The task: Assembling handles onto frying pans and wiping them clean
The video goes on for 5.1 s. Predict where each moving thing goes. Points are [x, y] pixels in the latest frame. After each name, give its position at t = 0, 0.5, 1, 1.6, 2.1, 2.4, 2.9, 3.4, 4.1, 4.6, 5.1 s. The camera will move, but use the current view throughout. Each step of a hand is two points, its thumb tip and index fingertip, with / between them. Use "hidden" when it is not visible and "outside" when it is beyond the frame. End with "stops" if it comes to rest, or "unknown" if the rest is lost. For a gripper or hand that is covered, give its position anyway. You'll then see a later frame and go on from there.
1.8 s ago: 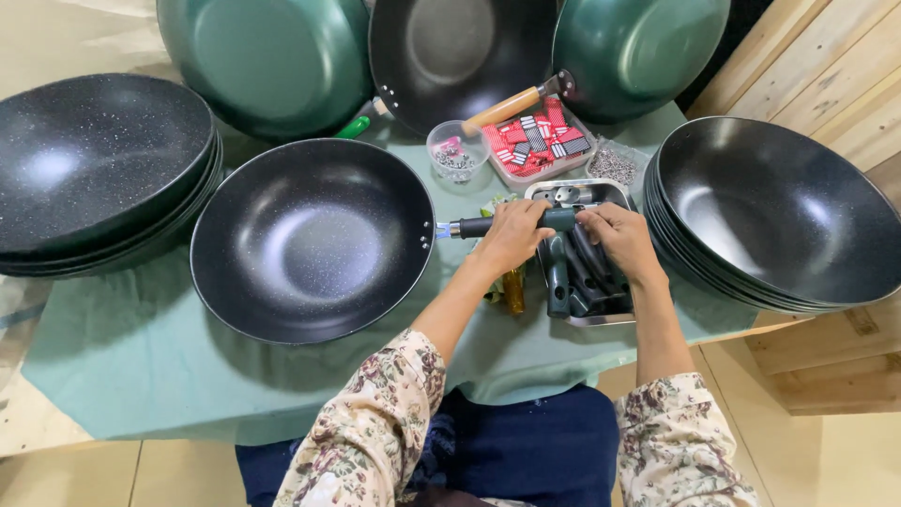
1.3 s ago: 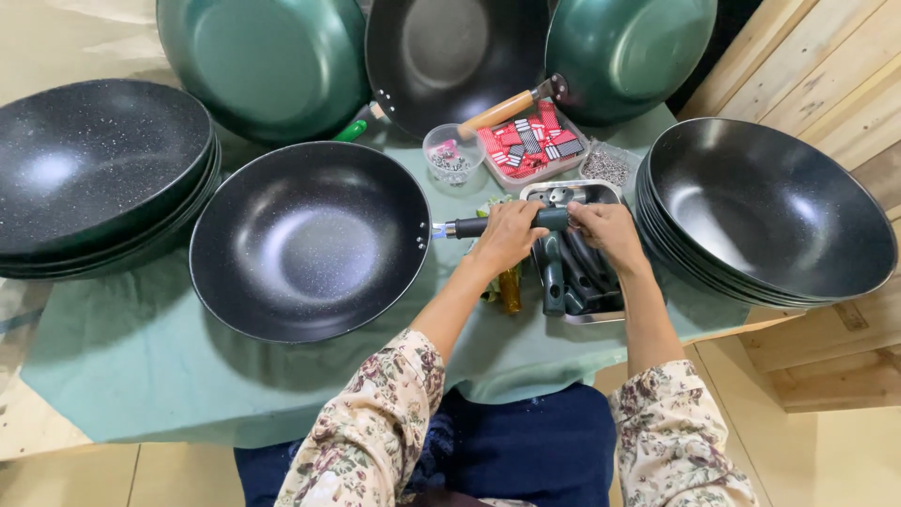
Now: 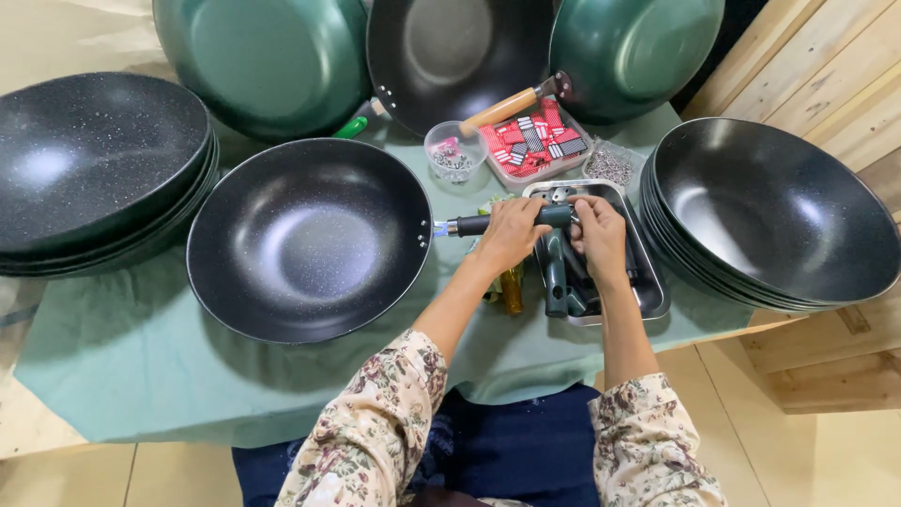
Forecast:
black speckled frying pan with dark handle: [308, 241] [308, 240] [308, 239] [309, 239] [308, 240] [309, 239] [326, 235] stops
black and white striped tag: hidden hidden hidden hidden hidden hidden hidden [537, 137] [538, 142] [530, 139] [534, 157]
left hand: [547, 227]/[546, 203] [549, 230]/[546, 205] [548, 229]/[546, 205] [549, 228]/[547, 204] [548, 226]/[546, 202] [548, 229]/[546, 204] [544, 197]/[543, 187] [528, 174]/[532, 165] [526, 151]/[533, 132] [535, 135]/[528, 130] [537, 155]/[534, 149]
right hand: [577, 201]/[568, 197] [573, 218]/[566, 211] [566, 204]/[579, 226] [572, 217]/[570, 199] [570, 217]/[565, 200] [570, 222]/[565, 204] [563, 153]/[557, 145] [540, 147]/[548, 137] [532, 142]/[533, 138] [595, 169]/[597, 168] [619, 144]/[620, 146]

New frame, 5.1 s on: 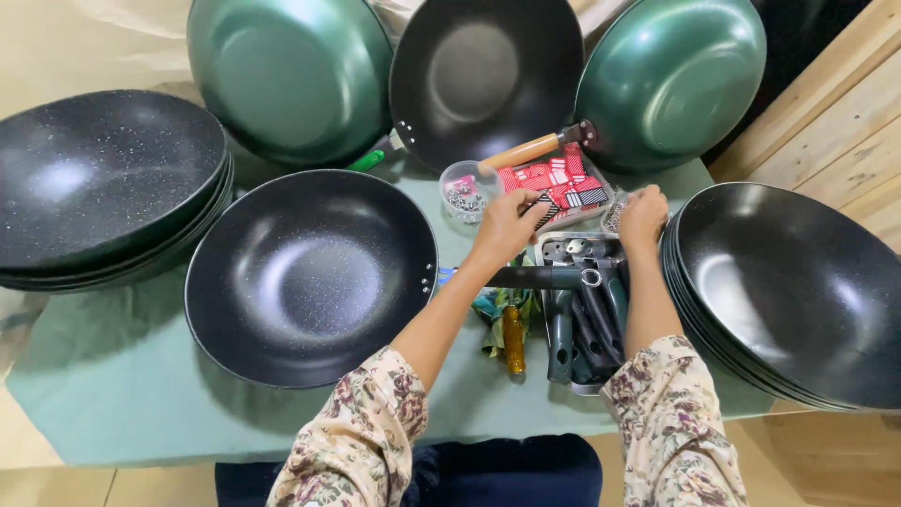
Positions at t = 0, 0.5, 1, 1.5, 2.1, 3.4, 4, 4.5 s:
black and white striped tag: [542, 208] [520, 291] [483, 388] [478, 400] [486, 415] [495, 418] [486, 444] [487, 429]
small metal ball chain: [617, 211] [577, 255] [506, 361] [505, 373] [525, 382] [503, 394] hidden hidden
left hand: [545, 208]/[543, 200] [515, 284]/[519, 276] [474, 372]/[488, 353] [477, 382]/[489, 379] [486, 388]/[502, 381] [481, 385]/[496, 382] [485, 400]/[507, 393] [489, 401]/[501, 390]
right hand: [637, 196]/[639, 198] [597, 240]/[594, 237] [521, 353]/[517, 354] [525, 362]/[518, 355] [544, 369]/[535, 362] [506, 395]/[507, 391] [477, 420]/[483, 415] [479, 424]/[486, 418]

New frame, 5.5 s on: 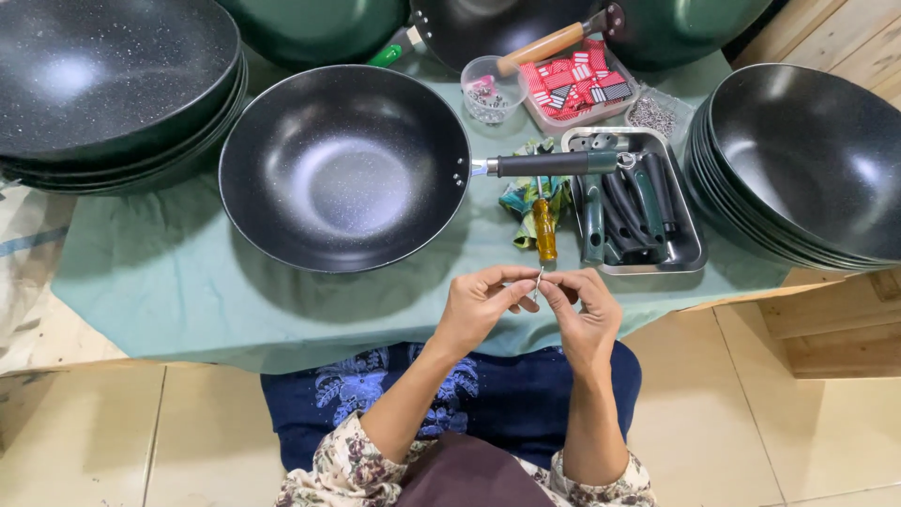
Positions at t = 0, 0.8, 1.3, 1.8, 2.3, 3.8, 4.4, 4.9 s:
black and white striped tag: [538, 287] [537, 292] [540, 270] [575, 225] [582, 205] [584, 210] hidden hidden
small metal ball chain: [541, 277] [540, 285] [555, 263] [590, 220] [598, 196] [604, 182] [602, 169] hidden
left hand: [531, 286]/[536, 272] [526, 292]/[533, 289] [551, 260]/[551, 256] [581, 215]/[581, 213] [593, 202]/[590, 197] [591, 186]/[592, 185] [596, 179]/[596, 176] [605, 188]/[602, 185]
right hand: [540, 281]/[544, 276] [536, 287]/[543, 287] [556, 261]/[560, 257] [596, 217]/[588, 215] [602, 199]/[599, 196] [615, 167]/[654, 148] [600, 173]/[626, 153] [605, 175]/[618, 154]

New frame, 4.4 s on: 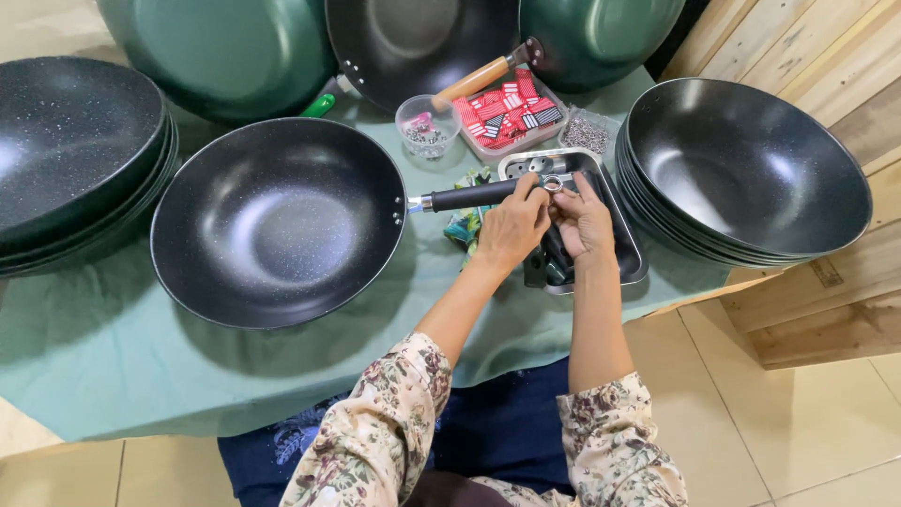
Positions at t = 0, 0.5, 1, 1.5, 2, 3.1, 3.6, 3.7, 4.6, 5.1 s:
left hand: [544, 207]/[542, 205] [554, 214]/[551, 211] [561, 222]/[557, 215] [562, 217]/[558, 211] [561, 187]/[550, 188] [542, 187]/[553, 164] [543, 188]/[555, 163] [542, 193]/[555, 168] [545, 197]/[541, 191] [544, 197]/[539, 191]
right hand: [553, 198]/[576, 175] [558, 198]/[569, 176] [557, 198]/[572, 175] [558, 187]/[563, 178] [558, 181]/[565, 176] [551, 186]/[572, 158] [554, 189]/[574, 158] [555, 188]/[577, 157] [556, 195]/[559, 182] [553, 194]/[555, 186]

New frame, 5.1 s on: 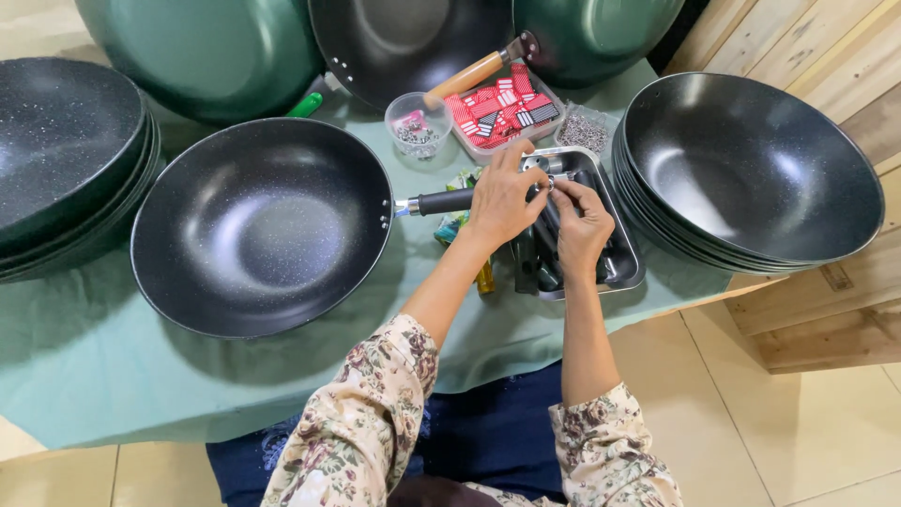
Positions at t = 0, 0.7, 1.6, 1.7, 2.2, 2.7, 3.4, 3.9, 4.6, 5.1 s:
small metal ball chain: hidden hidden [547, 187] [546, 188] hidden hidden hidden hidden [540, 204] [541, 204]
yellow-handled screwdriver: [484, 276] [484, 276] [484, 276] [484, 276] [484, 276] [484, 276] [484, 276] [484, 276] [484, 276] [468, 250]
left hand: [545, 191]/[540, 185] [542, 187]/[537, 184] [540, 187]/[536, 183] [539, 187]/[534, 184] [540, 190]/[534, 186] [540, 192]/[535, 188] [543, 193]/[536, 187] [542, 191]/[539, 189] [489, 188]/[489, 184] [465, 268]/[463, 239]
right hand: [554, 189]/[556, 181] [553, 189]/[554, 184] [552, 189]/[554, 182] [553, 187]/[557, 182] [546, 188]/[552, 181] [548, 188]/[551, 184] [549, 188]/[554, 189] [550, 189]/[553, 189] [546, 206]/[544, 196] [476, 280]/[472, 257]

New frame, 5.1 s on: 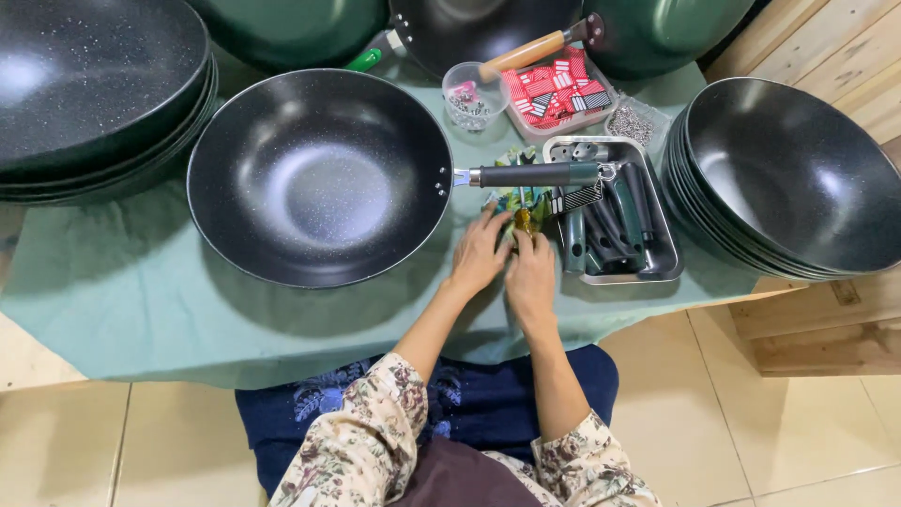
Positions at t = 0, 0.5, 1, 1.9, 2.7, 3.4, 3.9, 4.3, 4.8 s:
yellow-handled screwdriver: [524, 223] [527, 257] [548, 300] [532, 244] stops
green patterned cloth: [518, 201] [506, 207] [480, 208] [473, 219] [567, 193] [472, 157] [484, 152] [542, 198] [542, 146]
left hand: [510, 241]/[512, 212] [503, 241]/[509, 233] [463, 244]/[465, 235] [464, 253]/[468, 242] [476, 207]/[473, 193] [449, 179]/[472, 175] [442, 181]/[472, 176] stops
right hand: [516, 255]/[515, 231] [536, 286]/[529, 262] [568, 333]/[559, 314] [494, 206]/[511, 190] [599, 188]/[624, 164] [473, 167]/[485, 158] [475, 168]/[486, 157] [515, 129]/[535, 156] [536, 148]/[548, 144]

